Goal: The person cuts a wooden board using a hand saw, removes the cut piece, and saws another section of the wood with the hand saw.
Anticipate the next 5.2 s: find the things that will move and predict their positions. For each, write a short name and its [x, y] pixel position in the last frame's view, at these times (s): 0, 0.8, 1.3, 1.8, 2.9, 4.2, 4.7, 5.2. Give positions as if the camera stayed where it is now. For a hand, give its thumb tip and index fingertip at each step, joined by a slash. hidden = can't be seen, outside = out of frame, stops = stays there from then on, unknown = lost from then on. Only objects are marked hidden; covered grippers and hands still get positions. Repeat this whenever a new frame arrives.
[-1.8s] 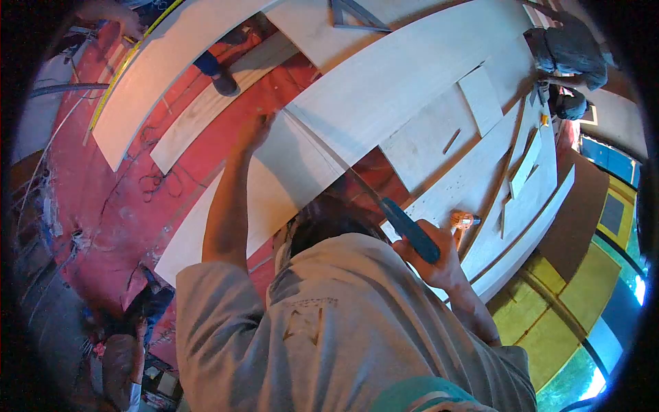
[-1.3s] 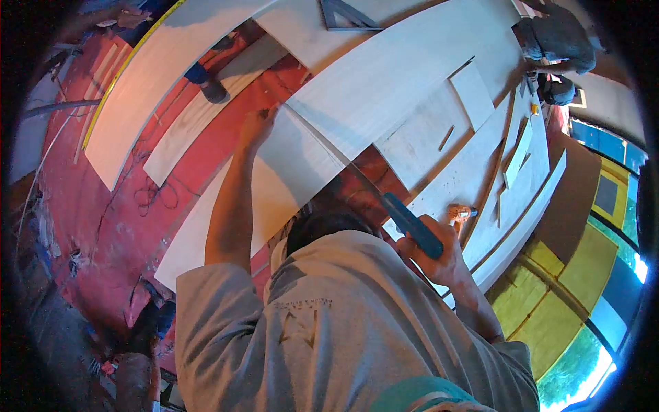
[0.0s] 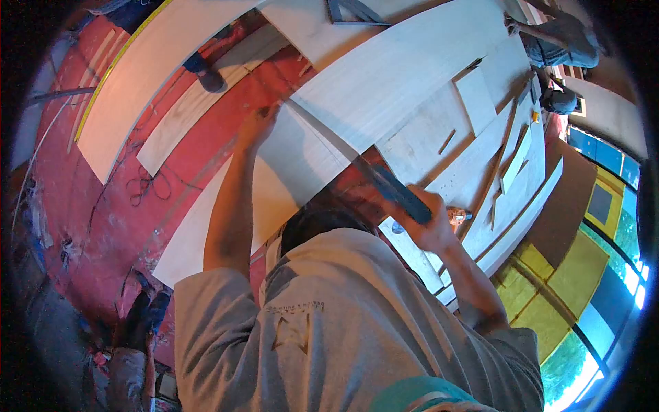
hand saw with blue handle: [367, 169] [304, 115] [328, 144] [278, 100] [342, 150] [360, 167] [377, 185] [313, 127]
right hand: [388, 208]/[394, 208] [331, 145]/[345, 154] [362, 192]/[374, 200] [299, 121]/[314, 135] [372, 195]/[374, 193] [384, 209]/[389, 213] [411, 241]/[413, 238] [337, 159]/[345, 167]

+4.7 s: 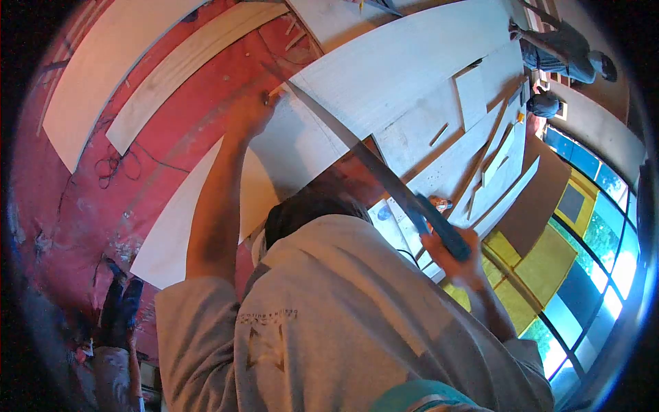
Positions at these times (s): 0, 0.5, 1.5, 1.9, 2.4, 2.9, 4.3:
hand saw with blue handle: [391, 183] [326, 115] [388, 181] [347, 137] [295, 90] [367, 165] [342, 141]
right hand: [424, 243]/[423, 239] [352, 153]/[357, 161] [425, 239]/[422, 234] [370, 177]/[376, 183] [316, 118]/[328, 130] [390, 206]/[392, 208] [360, 170]/[363, 175]

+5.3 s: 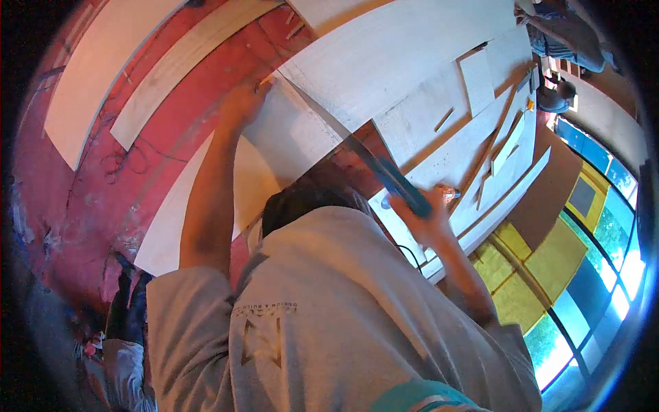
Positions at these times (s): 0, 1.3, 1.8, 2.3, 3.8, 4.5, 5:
hand saw with blue handle: [369, 158] [338, 129] [324, 112] [400, 199] [347, 139] [356, 151] [415, 216]
left hand: [272, 82]/[264, 80] [268, 110]/[245, 106] [260, 104]/[235, 101] [264, 111]/[243, 106] stops
right hand: [391, 203]/[397, 204] [348, 159]/[355, 165] [334, 136]/[342, 145] [425, 246]/[428, 252] [361, 172]/[366, 174] [372, 184]/[377, 188] [449, 278]/[452, 280]

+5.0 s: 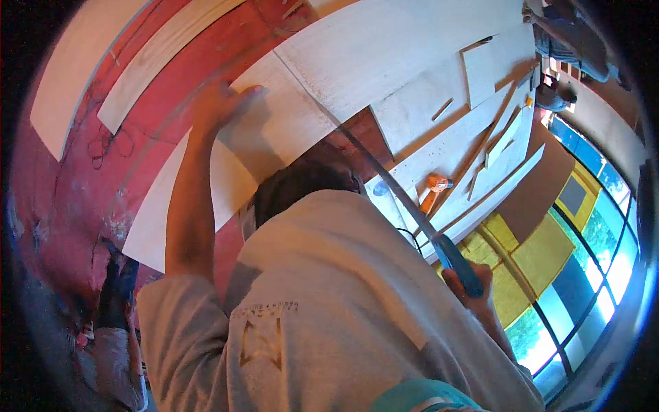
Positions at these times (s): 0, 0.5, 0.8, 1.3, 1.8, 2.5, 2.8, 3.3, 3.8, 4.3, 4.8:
hand saw with blue handle: [412, 209] [349, 130] [407, 205] [390, 182] [325, 105] [375, 164] [373, 156] [425, 229] [401, 193] [420, 205] [350, 139]
short wide plywood board piece: [229, 154] [229, 159] [231, 156] [230, 155] [230, 157] [234, 154] [240, 153] [243, 149] [248, 147] [246, 152] [242, 154]
left hand: [259, 91]/[235, 92] [259, 91]/[233, 88] [257, 90]/[230, 90] [256, 93]/[231, 88] [258, 88]/[231, 96] [261, 88]/[236, 85] [284, 57]/[262, 53] [293, 50]/[269, 48] stops
right hand: [444, 274]/[447, 276] [363, 161]/[368, 164] [439, 264]/[442, 268] [416, 229]/[420, 233] [326, 124]/[333, 131] [380, 192]/[385, 195] [377, 184]/[386, 184] [442, 273]/[446, 278] [396, 215]/[398, 212] [425, 238]/[427, 237] [350, 159]/[354, 158]

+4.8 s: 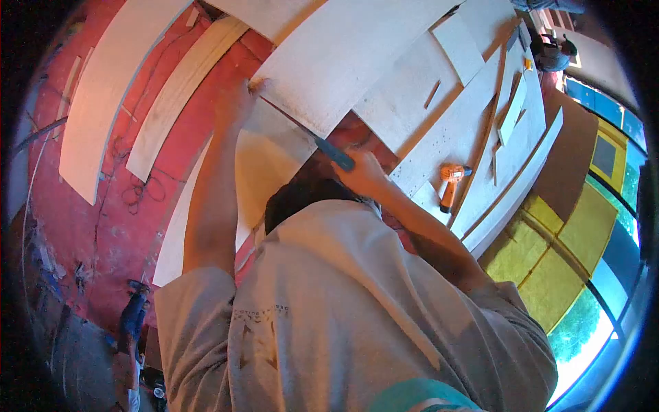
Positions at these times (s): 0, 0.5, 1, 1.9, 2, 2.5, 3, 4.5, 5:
hand saw with blue handle: [321, 144] [408, 188] [478, 226] [456, 137] [452, 135] stops
short wide plywood board piece: [245, 180] [240, 172] [230, 170] [222, 155] [224, 150] [248, 188] [213, 188] [355, 31] [437, 12]
left hand: [263, 82]/[245, 84] [258, 77]/[243, 81] [212, 89]/[210, 95] [128, 113]/[154, 109] [145, 112]/[152, 108] [189, 105]/[208, 94] [71, 159]/[122, 127] [144, 233]/[148, 236] [158, 163]/[148, 138]
right hand: [335, 164]/[340, 162] [444, 224]/[449, 219] [530, 293]/[539, 277] [417, 168]/[429, 167] [413, 165]/[423, 162] [248, 189]/[249, 164] [334, 244]/[342, 228] [463, 210]/[444, 182] [423, 99]/[417, 84]

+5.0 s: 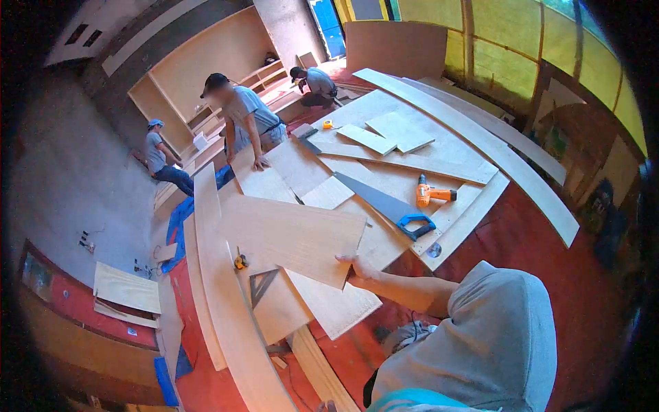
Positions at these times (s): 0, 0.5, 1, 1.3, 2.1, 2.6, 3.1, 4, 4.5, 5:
hand saw with blue handle: [389, 206] [389, 206] [389, 206] [389, 206] [389, 206] [389, 206] [389, 206] [389, 206] [379, 204] [369, 205]
left hand: [329, 392]/[316, 391] [185, 343]/[156, 303] [155, 359]/[135, 301] [152, 406]/[141, 365] [267, 282]/[259, 271] [112, 344]/[102, 333] [261, 384]/[259, 383] [308, 365]/[301, 364] [317, 310]/[302, 297] [242, 357]/[234, 358]

